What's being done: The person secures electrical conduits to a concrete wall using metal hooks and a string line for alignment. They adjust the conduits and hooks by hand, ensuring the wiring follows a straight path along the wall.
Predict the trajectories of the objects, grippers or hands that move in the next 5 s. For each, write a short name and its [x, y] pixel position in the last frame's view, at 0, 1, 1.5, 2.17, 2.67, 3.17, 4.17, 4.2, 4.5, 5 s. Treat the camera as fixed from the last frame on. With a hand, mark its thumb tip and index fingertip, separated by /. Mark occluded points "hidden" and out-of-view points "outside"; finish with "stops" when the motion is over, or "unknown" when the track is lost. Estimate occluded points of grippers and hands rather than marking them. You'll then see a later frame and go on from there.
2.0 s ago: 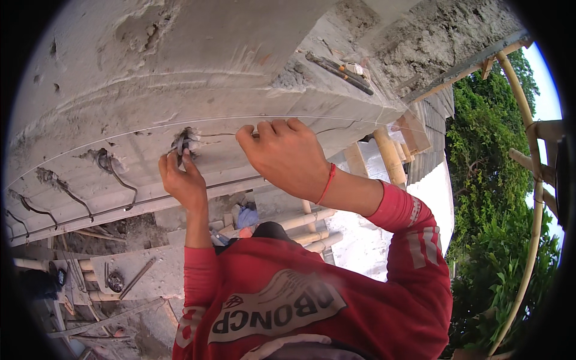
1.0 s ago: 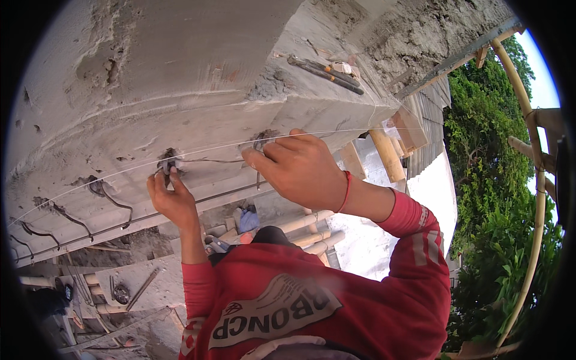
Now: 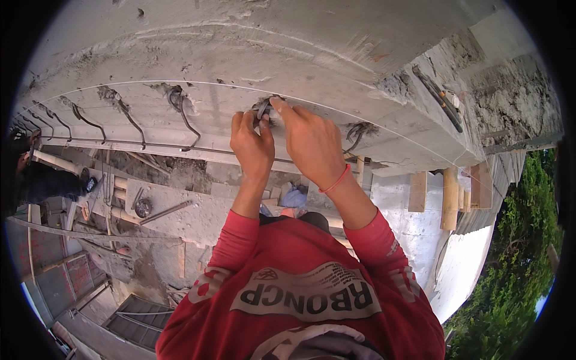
thin metal tie wire: [275, 110] [275, 106] [277, 110] [280, 111] [280, 107] [279, 108] [280, 115] [280, 116] [358, 123] [353, 96]
right hand: [292, 122]/[279, 99] [287, 113]/[277, 100] [292, 120]/[281, 107] [293, 119]/[283, 107] [296, 111]/[283, 100] [285, 116]/[282, 102] [288, 122]/[279, 112] [288, 123]/[278, 113] [283, 110]/[276, 104] [269, 110]/[271, 108]

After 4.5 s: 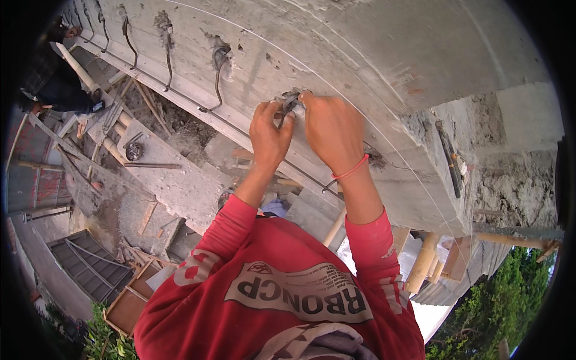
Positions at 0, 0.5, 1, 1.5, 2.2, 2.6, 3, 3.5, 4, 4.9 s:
thin metal tie wire: [371, 149] [376, 123] [378, 119] [370, 98] [372, 95] [289, 109] [301, 100] [301, 99] [296, 97] [297, 102]
left hand: [289, 116]/[284, 105] [287, 114]/[283, 103] [286, 118]/[286, 102] [290, 119]/[280, 106] [286, 110]/[290, 114] [288, 110]/[291, 112] [292, 107]/[296, 114] [289, 116]/[292, 114] [287, 113]/[290, 114] [294, 113]/[300, 114]
right hand: [310, 109]/[306, 102] [298, 104]/[300, 103] [312, 97]/[307, 96] [294, 89]/[292, 89] [291, 84]/[289, 84] [300, 104]/[296, 100] [307, 102]/[303, 95] [308, 102]/[303, 95] [307, 105]/[300, 96] [302, 107]/[299, 91]

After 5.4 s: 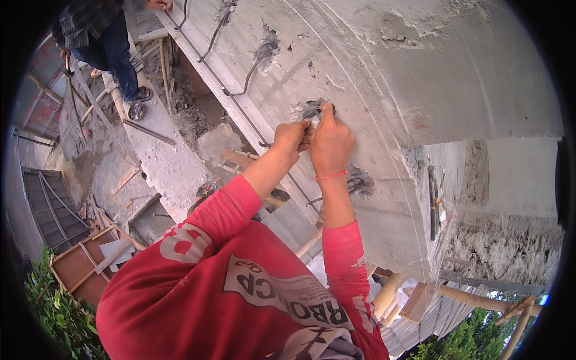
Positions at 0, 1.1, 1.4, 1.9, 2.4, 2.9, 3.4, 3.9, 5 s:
thin metal tie wire: [315, 117] [304, 114] [309, 116] [313, 122] [308, 128] [292, 141] [292, 148] [289, 152] [279, 157]
left hand: [308, 121]/[311, 126] [304, 121]/[302, 126] [306, 119]/[303, 124] [300, 119]/[299, 129] [302, 123]/[301, 130] [298, 116]/[296, 121] [295, 121]/[292, 127] [296, 117]/[294, 110] [277, 129]/[284, 124]
right hand: [319, 122]/[326, 111] [305, 123]/[315, 119] [301, 124]/[318, 112] [302, 135]/[313, 116] [312, 136]/[314, 121] [301, 135]/[298, 123] [306, 129]/[294, 123] [301, 124]/[295, 119] [301, 123]/[299, 124]

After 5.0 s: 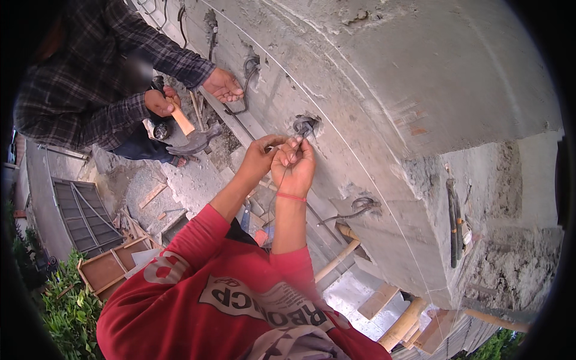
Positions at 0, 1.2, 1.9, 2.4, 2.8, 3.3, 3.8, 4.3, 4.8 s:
thin metal tie wire: [283, 176] [268, 167] [279, 184] [279, 184] [278, 183] [275, 184] [276, 181] [287, 148] [261, 191]
left hand: [280, 147]/[288, 141] [270, 149]/[260, 160] [292, 128]/[296, 117] [299, 130]/[298, 122] [299, 127]/[296, 119] [296, 134]/[299, 120] [295, 133]/[297, 119] [291, 124]/[290, 116] [298, 140]/[296, 133]
right hand: [303, 139]/[300, 140] [302, 139]/[299, 142] [297, 136]/[297, 130] [297, 135]/[290, 127] [302, 137]/[296, 133] [300, 134]/[295, 135] [299, 132]/[294, 131] [299, 137]/[294, 140] [300, 132]/[294, 133]

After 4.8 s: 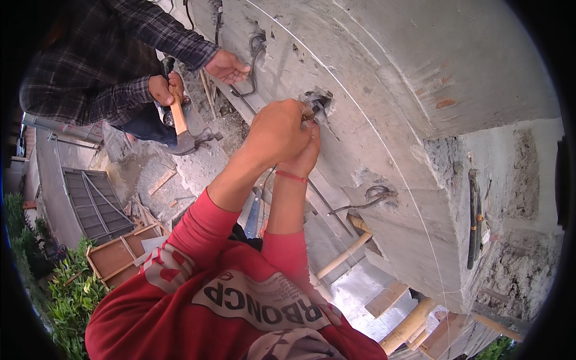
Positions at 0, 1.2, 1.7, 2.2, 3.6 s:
thin metal tie wire: [268, 175] [306, 123] [309, 117] [309, 113] [304, 102]
left hand: [308, 120]/[306, 114] [297, 107]/[297, 97] [304, 114]/[300, 110] [303, 108]/[303, 96] [307, 96]/[302, 91]
right hand: [311, 114]/[305, 115] [314, 117]/[308, 123] [309, 114]/[301, 108] [309, 114]/[301, 103] [310, 113]/[303, 109]

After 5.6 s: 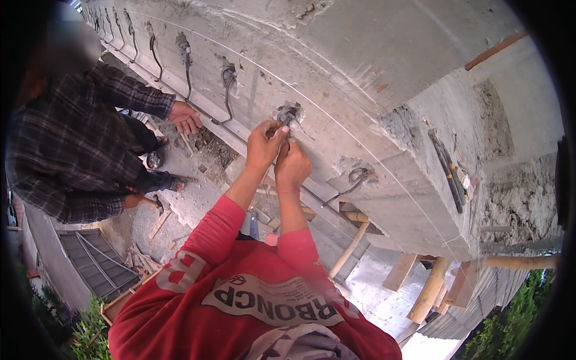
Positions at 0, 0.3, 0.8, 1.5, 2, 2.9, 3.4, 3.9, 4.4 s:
thin metal tie wire: [281, 148] [273, 152] [268, 165] [258, 175] [264, 165] [281, 134] [271, 116] [281, 121] [270, 132]
left hand: [287, 127]/[280, 127] [285, 128]/[279, 125] [283, 131]/[278, 124] [281, 131]/[279, 124] [271, 123]/[276, 130] [279, 122]/[276, 111] [280, 123]/[279, 115] stops
right hand: [285, 142]/[287, 143] [283, 135]/[285, 142] [285, 139]/[286, 127] [280, 147]/[286, 126] [285, 142]/[289, 133] [292, 121]/[278, 121] [272, 115]/[272, 115] [288, 112]/[275, 111] [276, 135]/[273, 128]

